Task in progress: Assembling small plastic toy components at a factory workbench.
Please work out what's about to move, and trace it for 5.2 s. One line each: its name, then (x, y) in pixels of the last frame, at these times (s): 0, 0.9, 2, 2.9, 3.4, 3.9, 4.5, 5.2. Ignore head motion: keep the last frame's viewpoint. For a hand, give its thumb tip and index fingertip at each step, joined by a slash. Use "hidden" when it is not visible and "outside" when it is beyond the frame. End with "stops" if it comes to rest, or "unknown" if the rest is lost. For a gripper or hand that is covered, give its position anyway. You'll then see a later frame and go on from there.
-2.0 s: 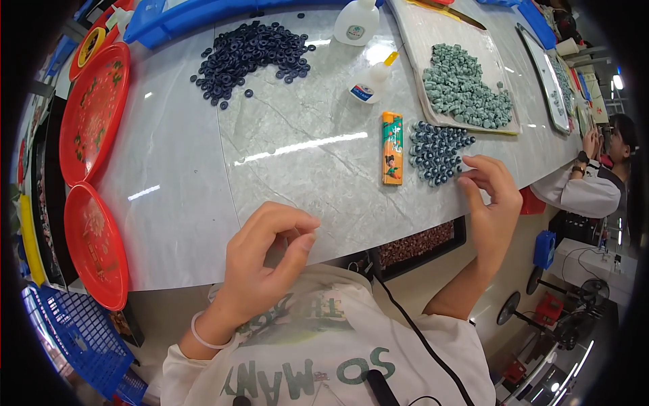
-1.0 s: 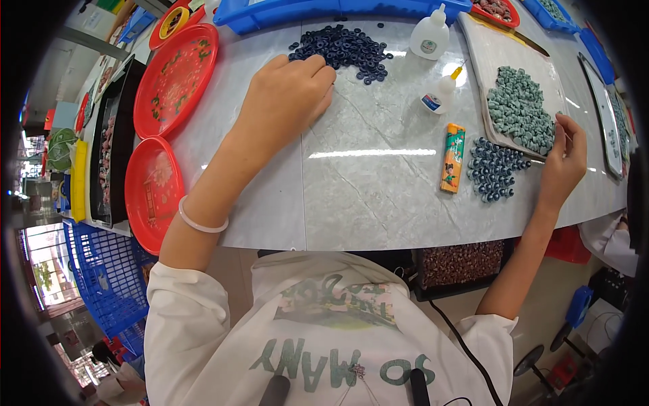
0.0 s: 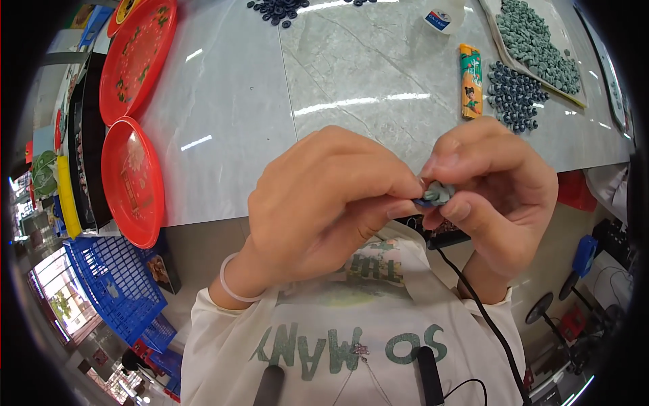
dark blue plastic ring: (424, 202) hidden (546, 132) hidden hidden hidden hidden hidden
pale green toy body piece: (438, 193) (434, 214) hidden hidden hidden hidden hidden hidden
left hand: (412, 207)/(402, 182) (403, 223)/(410, 204) (390, 181)/(391, 140) (381, 171)/(393, 152) (389, 169)/(400, 150) (287, 13)/(281, 14) (299, 3)/outside (423, 109)/(415, 101)
right hand: (456, 201)/(449, 174) (447, 208)/(434, 191) (546, 139)/(548, 124) (539, 58)/(529, 34) (538, 44)/(535, 37) (564, 46)/(562, 33) (564, 50)/(563, 40) (495, 131)/(493, 97)

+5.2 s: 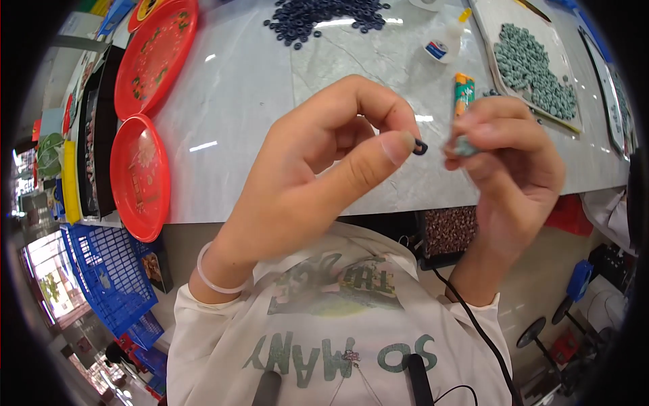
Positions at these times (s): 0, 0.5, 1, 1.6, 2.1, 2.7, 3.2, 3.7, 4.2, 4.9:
dark blue plastic ring: (419, 147) (428, 183) (423, 190) (415, 185) (417, 185) (525, 158) hidden hidden hidden hidden
pale green toy body piece: (464, 147) (437, 178) (432, 186) (425, 183) (428, 183) (522, 161) hidden hidden hidden hidden
left hand: (406, 139)/(403, 131) (407, 179)/(409, 159) (409, 192)/(409, 168) (406, 194)/(400, 168) (404, 195)/(406, 161) (379, 177)/(384, 162) (374, 177)/(389, 169) (375, 180)/(388, 173) (375, 180)/(387, 174) (380, 184)/(393, 176)
right hand: (474, 159)/(475, 128) (442, 194)/(450, 159) (433, 205)/(449, 179) (415, 213)/(438, 191) (425, 213)/(442, 168) (530, 166)/(535, 152) (553, 147)/(557, 135) (557, 91)/(558, 76) (547, 64)/(546, 50) (525, 53)/(519, 42)

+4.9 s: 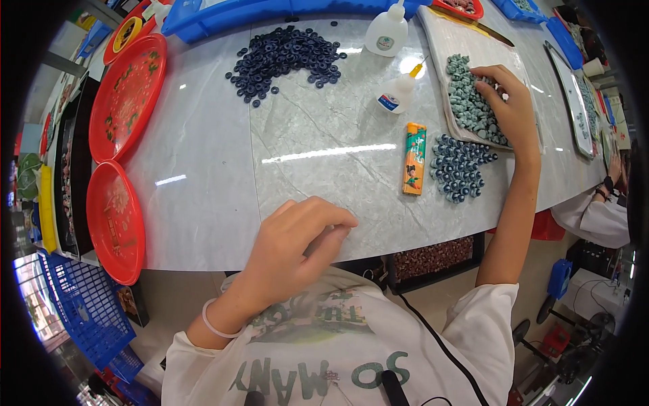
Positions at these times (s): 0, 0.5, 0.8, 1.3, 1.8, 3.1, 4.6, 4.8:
dark blue plastic ring: hidden hidden hidden (282, 95) (375, 230) (342, 248) hidden hidden
pale green toy body piece: hidden hidden hidden hidden (443, 208) (349, 248) hidden hidden
left hand: (335, 234)/(346, 226) (303, 195)/(311, 186) (265, 104)/(259, 101) (272, 97)/(269, 92) (351, 226)/(356, 217) (334, 247)/(332, 240) (328, 237)/(334, 221) (335, 237)/(343, 227)
right hand: (482, 84)/(476, 73) (488, 89)/(484, 82) (490, 85)/(487, 76) (500, 80)/(496, 75) (458, 226)/(454, 191) (357, 257)/(363, 236) (521, 174)/(523, 158) (552, 136)/(554, 122)

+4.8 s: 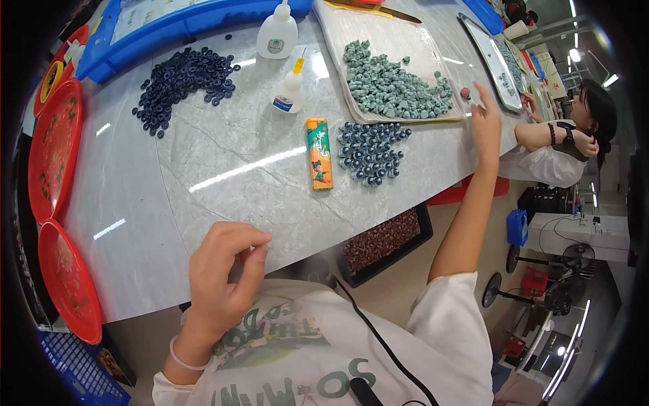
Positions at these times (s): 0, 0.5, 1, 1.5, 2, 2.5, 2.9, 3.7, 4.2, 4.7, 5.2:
pink-haired toy figurine: (465, 93) (490, 140) (471, 181) (425, 225) (395, 224) (383, 223) (375, 225) (319, 252) (317, 250) (353, 238) (344, 238)
left hand: (259, 249)/(262, 237) (258, 249)/(264, 239) (258, 253)/(264, 242) (353, 249)/(361, 226) (347, 237)/(361, 221) (339, 239)/(349, 227) (340, 242)/(342, 223) (315, 260)/(305, 248) (321, 262)/(306, 247) (334, 261)/(327, 237) (335, 271)/(319, 244)
right hand: (474, 101)/(474, 88) (504, 142)/(494, 112) (475, 216)/(484, 145) (417, 279)/(454, 180) (366, 291)/(401, 191) (350, 285)/(382, 195) (344, 273)/(379, 196) (327, 268)/(341, 248) (325, 257)/(340, 249) (364, 274)/(370, 227) (347, 265)/(360, 223)

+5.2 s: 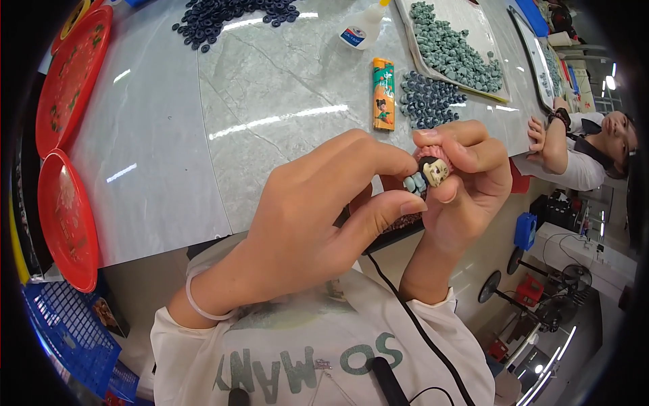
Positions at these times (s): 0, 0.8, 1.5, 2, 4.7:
pink-haired toy figurine: (430, 171) (407, 175) (29, 192) hidden hidden
left hand: (411, 209)/(400, 174) (384, 205)/(378, 168) (34, 192)/(25, 178) (29, 210)/(33, 202) (36, 236)/(32, 218)
right hand: (435, 199)/(449, 156) (398, 191)/(430, 170) (369, 147)/(363, 130) (370, 132)/(362, 129) (359, 144)/(349, 131)

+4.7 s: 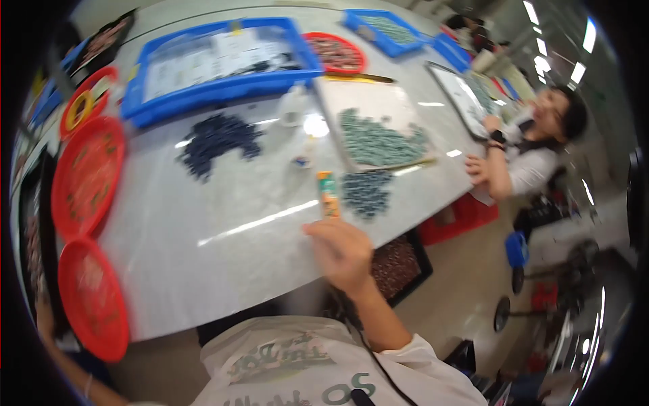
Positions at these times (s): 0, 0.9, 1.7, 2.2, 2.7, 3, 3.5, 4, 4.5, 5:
dark blue plastic ring: hidden hidden hidden hidden (248, 222) (277, 246) (284, 266) (277, 272) (278, 269) (286, 264)
left hand: (45, 294)/(41, 276) (154, 180)/(155, 170) (202, 146)/(198, 144) (205, 148)/(198, 144) (247, 226)/(241, 223) (268, 251)/(267, 249) (276, 277)/(273, 269) (269, 279)/(266, 276) (270, 278)/(268, 276) (278, 274)/(275, 271)
right hand: (325, 234)/(316, 227) (338, 229)/(331, 225) (424, 188)/(421, 178) (397, 141)/(394, 136) (403, 138)/(401, 135) (402, 134)/(400, 130) (406, 126)/(407, 123) (403, 136)/(400, 128) (393, 133)/(390, 128) (387, 153)/(385, 144)

